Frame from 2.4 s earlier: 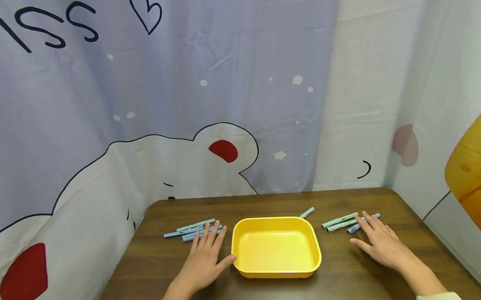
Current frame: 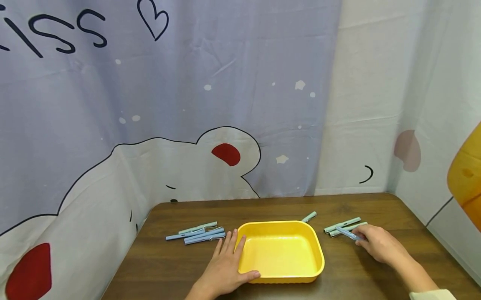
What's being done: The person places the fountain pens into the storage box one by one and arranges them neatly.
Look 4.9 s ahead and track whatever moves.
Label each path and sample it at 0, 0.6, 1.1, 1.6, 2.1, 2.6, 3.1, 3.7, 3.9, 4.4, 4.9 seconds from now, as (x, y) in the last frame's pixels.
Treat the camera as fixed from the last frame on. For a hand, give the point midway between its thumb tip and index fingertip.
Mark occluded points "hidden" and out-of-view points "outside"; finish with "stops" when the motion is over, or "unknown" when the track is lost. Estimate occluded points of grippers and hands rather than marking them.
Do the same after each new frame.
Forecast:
blue fountain pen: (356, 238) (342, 243) (326, 245) (315, 243) (301, 242) (286, 245) (272, 249) (259, 251) (256, 252) (252, 253) (251, 253)
right hand: (349, 239) (330, 237) (314, 238) (303, 234) (291, 232) (278, 237) (264, 242) (252, 247) (250, 248) stops

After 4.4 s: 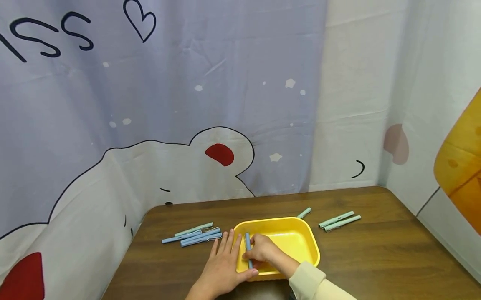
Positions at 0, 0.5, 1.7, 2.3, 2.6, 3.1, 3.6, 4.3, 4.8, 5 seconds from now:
mint green fountain pen: (343, 223) (343, 223) (343, 223) (343, 223) (343, 223) (343, 223) (340, 226) (341, 229) (341, 234) (339, 233)
right hand: (244, 251) (245, 249) (281, 226) (309, 221) (319, 223) (330, 224) (332, 225) (335, 228) stops

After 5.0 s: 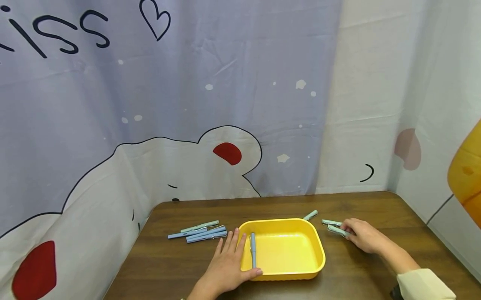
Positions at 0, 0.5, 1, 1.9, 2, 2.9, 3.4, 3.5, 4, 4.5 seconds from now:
mint green fountain pen: (347, 234) (341, 239) (326, 240) (304, 236) (301, 237) (280, 244) (273, 247) (272, 247) (268, 249) (263, 251)
right hand: (339, 233) (328, 231) (317, 230) (296, 227) (293, 228) (274, 234) (266, 238) (265, 238) (262, 242) (258, 245)

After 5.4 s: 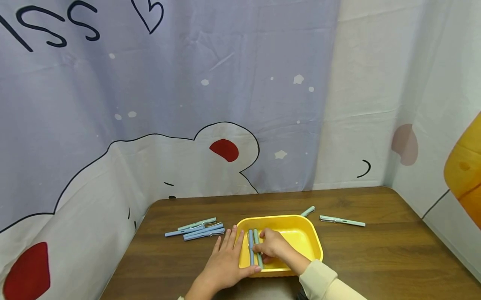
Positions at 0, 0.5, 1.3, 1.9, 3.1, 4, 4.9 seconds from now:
right hand: (254, 242) (254, 244) (264, 239) (280, 229) (315, 218) (328, 219) (331, 221)

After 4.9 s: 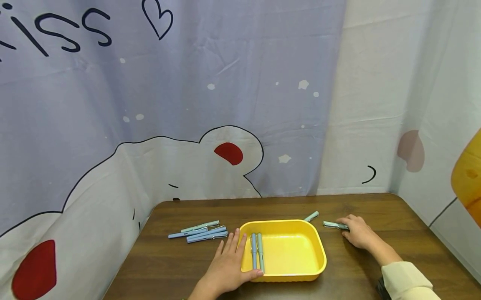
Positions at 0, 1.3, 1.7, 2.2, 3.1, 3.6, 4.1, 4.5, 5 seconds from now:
mint green fountain pen: (346, 227) (337, 231) (329, 236) (318, 239) (300, 244) (291, 247) (282, 252) (277, 254) (272, 255)
right hand: (335, 226) (327, 226) (319, 229) (309, 231) (292, 234) (284, 239) (275, 244) (270, 246) (266, 249)

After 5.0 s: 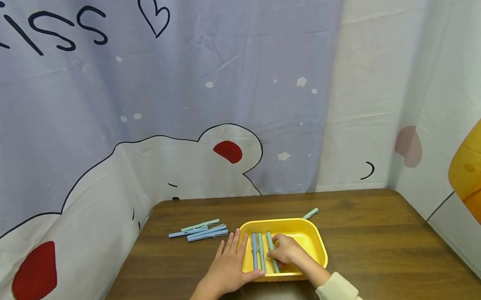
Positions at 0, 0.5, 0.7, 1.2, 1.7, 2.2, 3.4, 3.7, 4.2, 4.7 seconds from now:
right hand: (267, 246) (264, 247) (264, 246) (264, 247) (263, 247) (267, 244) (302, 214) (303, 214) (297, 220) (308, 220)

